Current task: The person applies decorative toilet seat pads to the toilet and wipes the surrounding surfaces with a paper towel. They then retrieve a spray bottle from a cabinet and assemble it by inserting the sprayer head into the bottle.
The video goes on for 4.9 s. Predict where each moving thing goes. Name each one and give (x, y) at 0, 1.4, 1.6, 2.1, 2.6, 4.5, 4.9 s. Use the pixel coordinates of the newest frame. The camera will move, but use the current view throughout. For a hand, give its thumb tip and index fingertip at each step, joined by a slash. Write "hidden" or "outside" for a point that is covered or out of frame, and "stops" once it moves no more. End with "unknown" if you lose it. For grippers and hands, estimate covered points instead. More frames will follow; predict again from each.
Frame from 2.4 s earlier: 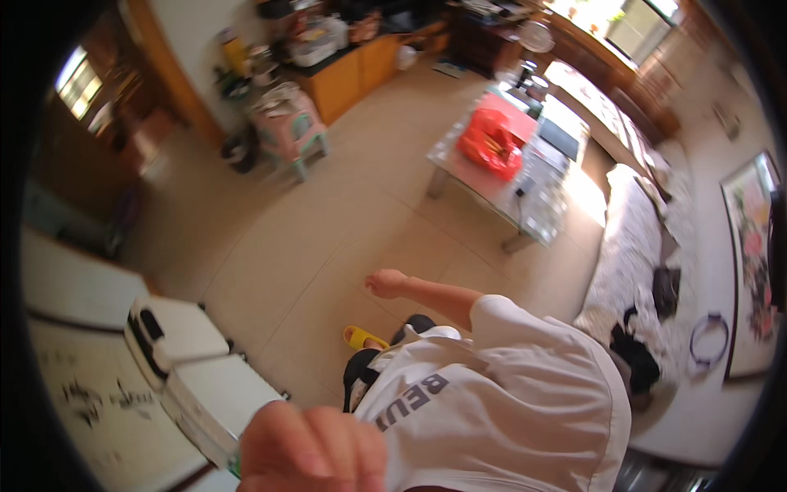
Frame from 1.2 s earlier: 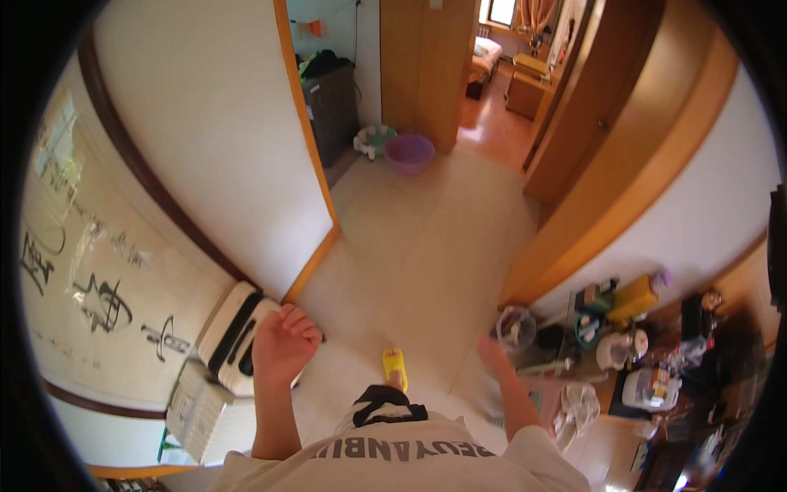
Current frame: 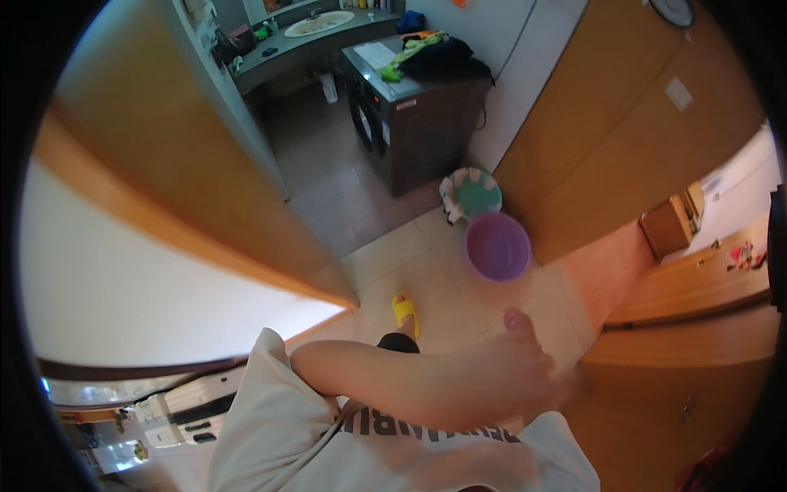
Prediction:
green panda toilet seat pad: (421, 46) outside outside (248, 128) (197, 152) (110, 206) (99, 209)
green panda toilet seat pad: (411, 52) outside outside (248, 140) (212, 154) (110, 236) (106, 257)
left hand: (513, 401)/(540, 380) (284, 94)/(280, 94) (276, 90)/(274, 88) (247, 110)/(235, 117) (189, 144)/(186, 145) (106, 219)/(104, 224) (100, 244)/(100, 248)
right hand: (504, 317)/(504, 313) (457, 8)/(459, 11) outside/(398, 1) (236, 115)/(232, 117) (189, 132)/(182, 143) (98, 192)/(99, 191) (96, 184)/(97, 183)

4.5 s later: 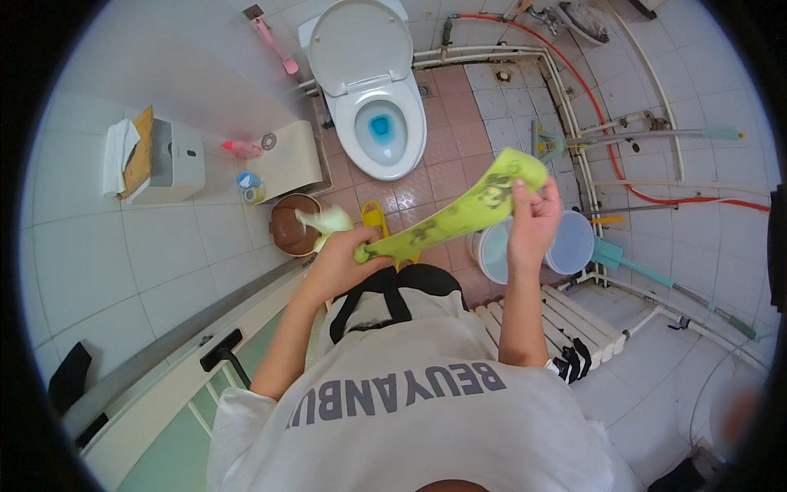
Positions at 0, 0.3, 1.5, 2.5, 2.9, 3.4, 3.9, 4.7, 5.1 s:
green panda toilet seat pad: (453, 219) (452, 170) (297, 164) (317, 109) (320, 115) (340, 111) (333, 124) (317, 87) (353, 80)
green panda toilet seat pad: (350, 244) (304, 196) (295, 200) (283, 130) (288, 131) (309, 129) (302, 141) (293, 127) (322, 111)
left hand: (385, 258)/(373, 242) (327, 198)/(321, 189) (284, 142)/(291, 142) (294, 106)/(289, 103) (305, 107)/(297, 104) (328, 116)/(319, 98) (323, 125)/(321, 115) (301, 91)/(311, 92) (355, 101)/(341, 80)
right hand: (515, 182)/(521, 170) (559, 148)/(562, 141) (311, 161)/(303, 143) (320, 116)/(311, 90) (324, 112)/(316, 84) (345, 111)/(335, 100) (334, 104)/(323, 90) (341, 87)/(333, 80) (343, 71)/(341, 66)

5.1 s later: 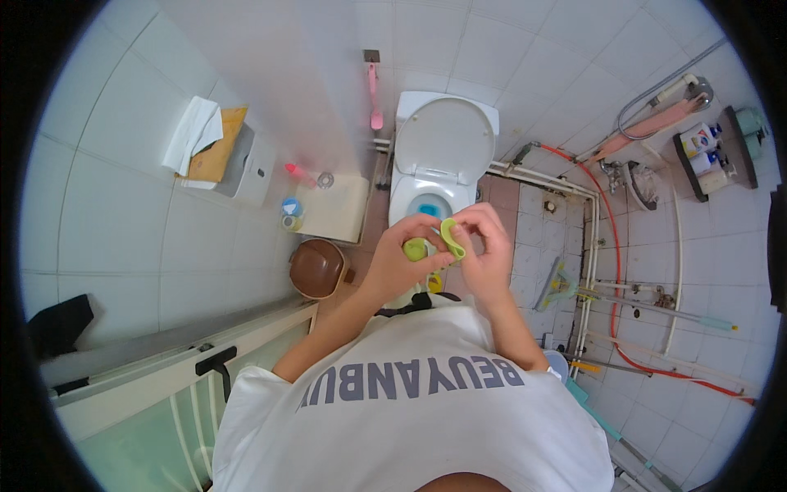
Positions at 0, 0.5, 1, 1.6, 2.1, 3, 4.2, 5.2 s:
green panda toilet seat pad: (453, 240) (431, 206) (446, 217) (461, 227) (489, 244) (431, 245) (391, 214) (381, 231)
green panda toilet seat pad: (416, 250) (371, 234) (393, 233) (408, 259) (421, 270) hidden (372, 183) (352, 203)
left hand: (445, 258)/(441, 228) (395, 224)/(391, 216) (417, 223)/(412, 214) (441, 263)/(444, 256) (453, 297)/(460, 272) (416, 208)/(429, 214) (398, 176)/(395, 175) (367, 190)/(368, 186)
right hand: (449, 230)/(449, 224) (469, 204)/(462, 197) (479, 190)/(480, 184) (502, 199)/(498, 193) (519, 192)/(514, 184) (435, 269)/(439, 243) (395, 271)/(395, 272) (409, 272)/(410, 273)

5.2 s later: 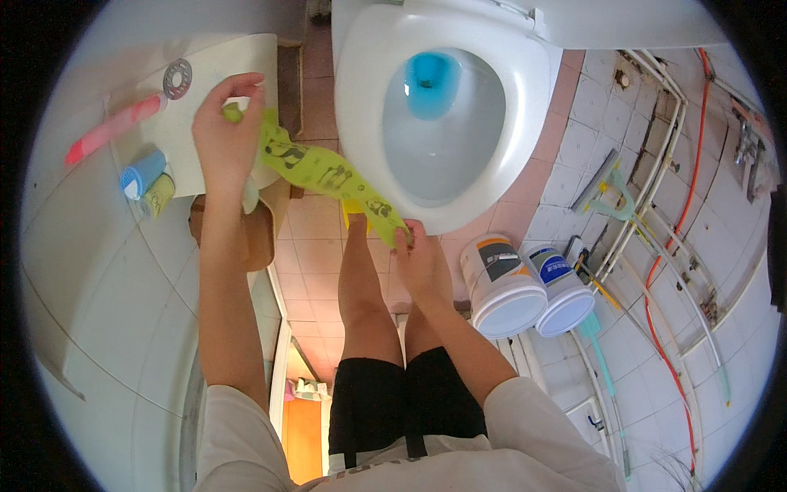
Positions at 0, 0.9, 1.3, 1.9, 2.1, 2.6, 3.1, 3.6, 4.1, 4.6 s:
green panda toilet seat pad: (326, 175) (415, 350) (332, 312) (336, 271) (347, 279) (393, 218) (380, 175) (370, 152) (362, 127) (366, 133)
green panda toilet seat pad: (236, 117) (199, 137) stops
left hand: (255, 87)/(255, 73) (290, 238)/(281, 223) (303, 225)/(352, 231) (314, 255)/(352, 256) (357, 274)/(372, 261) (369, 264)/(378, 243) (386, 246)/(387, 236) (380, 249)/(380, 234) (373, 222)/(377, 212) (393, 232)/(392, 229)
right hand: (403, 232)/(405, 227) (393, 394)/(394, 392) (372, 419)/(385, 414) (405, 300)/(415, 268) (421, 252)/(421, 235) (469, 142)/(448, 136) (451, 69)/(411, 67) (405, 59)/(410, 54) (389, 32)/(389, 27) (402, 28)/(412, 22)

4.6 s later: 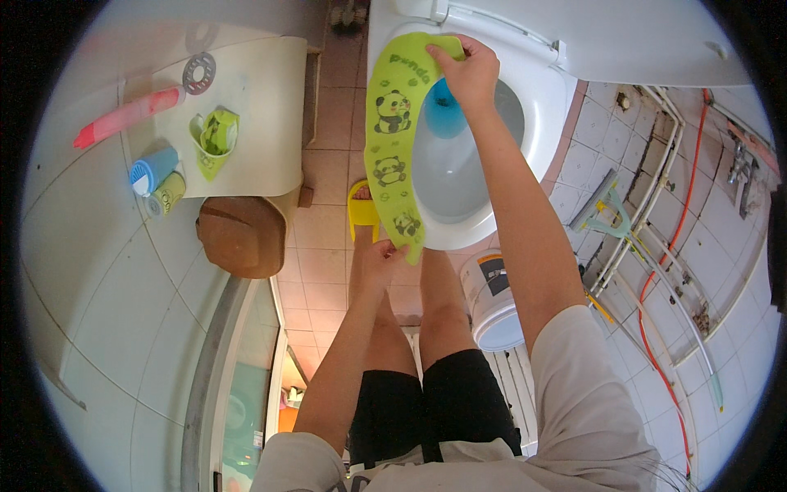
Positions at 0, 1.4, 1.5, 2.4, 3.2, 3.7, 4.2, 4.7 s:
left hand: (406, 245)/(404, 242) (416, 243)/(416, 239) (416, 243)/(415, 239) (418, 246)/(416, 241) (425, 246)/(411, 208) (420, 250)/(409, 209) (415, 247)/(406, 207) (227, 144)/(204, 145)
right hand: (432, 47)/(441, 42) (426, 36)/(432, 35) (427, 32)/(434, 31) (433, 33)/(438, 30) (425, 89)/(470, 43) (380, 110)/(432, 60) (418, 80)/(482, 60) (410, 232)/(433, 190)

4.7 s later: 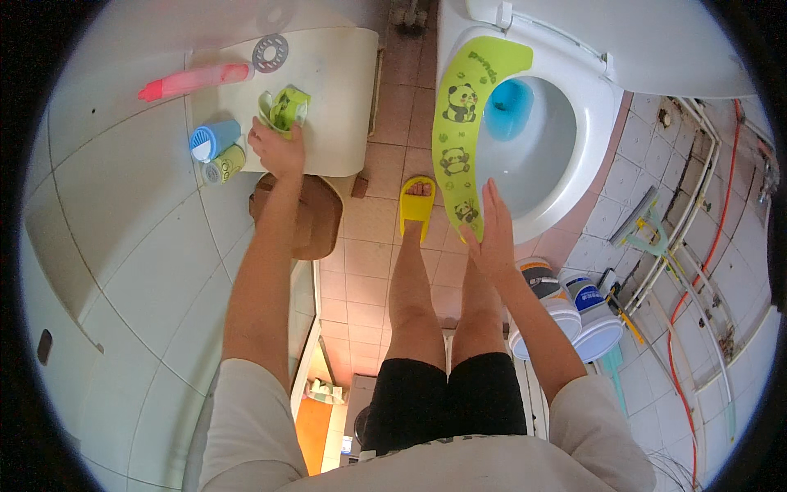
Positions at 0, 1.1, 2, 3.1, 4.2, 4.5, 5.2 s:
green panda toilet seat pad: (285, 111) (559, 229) (552, 225) (658, 356) (626, 333) (638, 333) (631, 311)
left hand: (286, 127)/(262, 126) (482, 237)/(512, 207) (349, 153)/(334, 162) (594, 380)/(602, 333) (577, 315)/(581, 298) (593, 316)/(596, 296) (582, 306)/(579, 295)
right hand: (463, 223)/(487, 184) (516, 239)/(538, 202) (571, 259)/(585, 249) (625, 356)/(636, 346) (584, 313)/(607, 312) (593, 307)/(614, 302) (590, 297)/(601, 294)

